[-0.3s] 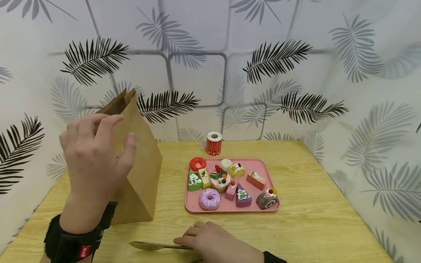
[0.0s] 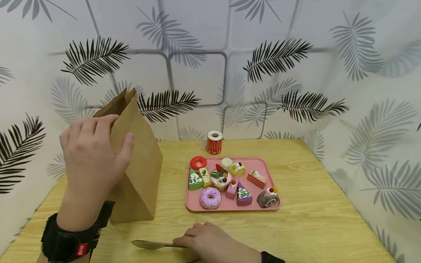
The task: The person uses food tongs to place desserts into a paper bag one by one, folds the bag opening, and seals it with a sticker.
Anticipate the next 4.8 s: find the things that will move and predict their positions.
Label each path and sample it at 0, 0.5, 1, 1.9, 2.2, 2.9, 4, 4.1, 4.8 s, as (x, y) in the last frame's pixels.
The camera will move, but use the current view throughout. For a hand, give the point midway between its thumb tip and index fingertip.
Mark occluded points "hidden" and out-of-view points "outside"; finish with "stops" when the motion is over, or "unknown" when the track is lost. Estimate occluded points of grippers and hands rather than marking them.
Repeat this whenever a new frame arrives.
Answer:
brown paper bag: (133, 162) (132, 162) (133, 158) (130, 161) (130, 161) (128, 161) (125, 158) (125, 156) (125, 154)
metal food tongs: (172, 246) (179, 248) (201, 219) (232, 203) (237, 200) (235, 198) (234, 189) (234, 187) (235, 164)
purple sprinkled toy donut: (210, 197) (210, 197) (210, 197) (210, 197) (210, 197) (210, 197) (212, 184) (213, 181) (211, 158)
left hand: (132, 126) (129, 128) (125, 131) (131, 143) (133, 145) (136, 142) (139, 145) (140, 146) (140, 148)
right hand: (182, 246) (189, 238) (210, 211) (237, 200) (243, 198) (241, 198) (241, 190) (242, 187) (244, 168)

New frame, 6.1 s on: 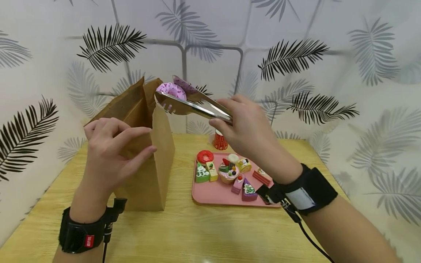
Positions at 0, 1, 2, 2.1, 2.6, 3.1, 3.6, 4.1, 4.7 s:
metal food tongs: (197, 104) (162, 102) (180, 96) (188, 97) (207, 103) (220, 113) (226, 126) (231, 138) (237, 150)
purple sprinkled toy donut: (170, 94) (135, 94) hidden hidden hidden hidden hidden hidden hidden
right hand: (212, 115) (179, 110) (198, 106) (203, 106) (221, 114) (232, 122) (237, 133) (240, 143) (245, 155)

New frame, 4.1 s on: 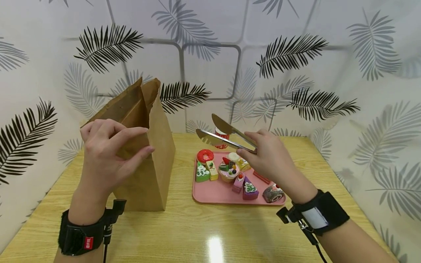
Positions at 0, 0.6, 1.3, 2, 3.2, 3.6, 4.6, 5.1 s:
metal food tongs: (230, 137) (237, 149) (241, 161) (244, 171) (245, 170) (246, 167) (245, 144) (239, 134)
toy fruit-topped cupcake: (228, 171) (228, 171) (228, 171) (228, 171) (230, 168) (230, 165) (226, 140) (219, 129)
right hand: (240, 142) (245, 154) (249, 166) (252, 173) (251, 173) (253, 170) (255, 150) (251, 139)

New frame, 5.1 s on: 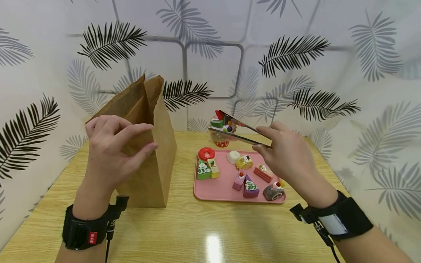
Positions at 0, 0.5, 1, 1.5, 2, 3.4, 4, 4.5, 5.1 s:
brown paper bag: (140, 140) (139, 140) (142, 140) (146, 142) (152, 143) stops
metal food tongs: (241, 132) (232, 117) (209, 97) (184, 89) (152, 103) (242, 108) (264, 132) (277, 148) (285, 171)
toy fruit-topped cupcake: (222, 127) (210, 112) (185, 89) (157, 82) (126, 97) hidden hidden hidden hidden
left hand: (159, 135) (159, 135) (163, 135) (169, 136) (174, 138) (168, 135) (166, 134) stops
right hand: (253, 138) (243, 125) (225, 107) (203, 101) (177, 111) (252, 119) (273, 142) (284, 156) (291, 175)

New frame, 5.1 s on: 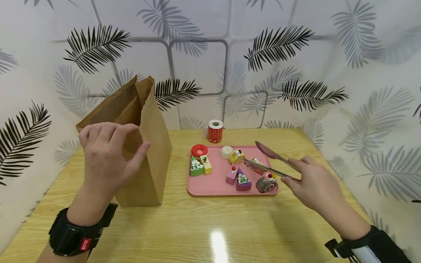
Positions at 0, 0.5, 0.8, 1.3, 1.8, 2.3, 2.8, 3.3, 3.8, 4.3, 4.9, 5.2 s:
metal food tongs: (274, 163) (280, 174) (279, 177) (279, 183) (280, 187) (285, 182) (286, 168) (278, 157) (260, 139) (249, 129) (221, 114) (205, 102)
toy chocolate roll cake with cherry: (266, 183) (266, 183) (266, 183) (266, 183) (266, 182) (270, 178) (271, 164) (262, 154) (242, 135) (230, 126) (202, 108) (184, 98)
right hand: (279, 167) (284, 178) (284, 181) (284, 186) (283, 192) (287, 187) (289, 175) (282, 166) (264, 151) (253, 142) (229, 130) (216, 121)

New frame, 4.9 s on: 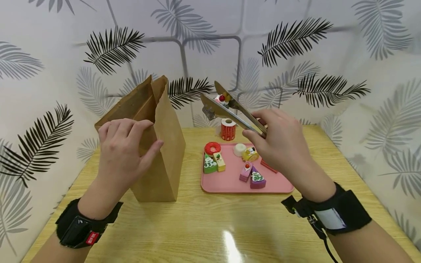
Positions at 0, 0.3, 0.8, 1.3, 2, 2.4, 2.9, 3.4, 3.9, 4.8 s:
metal food tongs: (236, 111) (219, 100) (184, 91) (160, 97) (167, 96) (195, 99) (230, 112) (246, 129) (254, 138) (263, 162)
toy chocolate roll cake with cherry: (216, 106) (199, 96) (164, 87) (141, 94) hidden hidden hidden hidden hidden hidden
right hand: (244, 128) (231, 118) (201, 110) (180, 113) (185, 113) (209, 115) (239, 126) (252, 141) (260, 149) (269, 169)

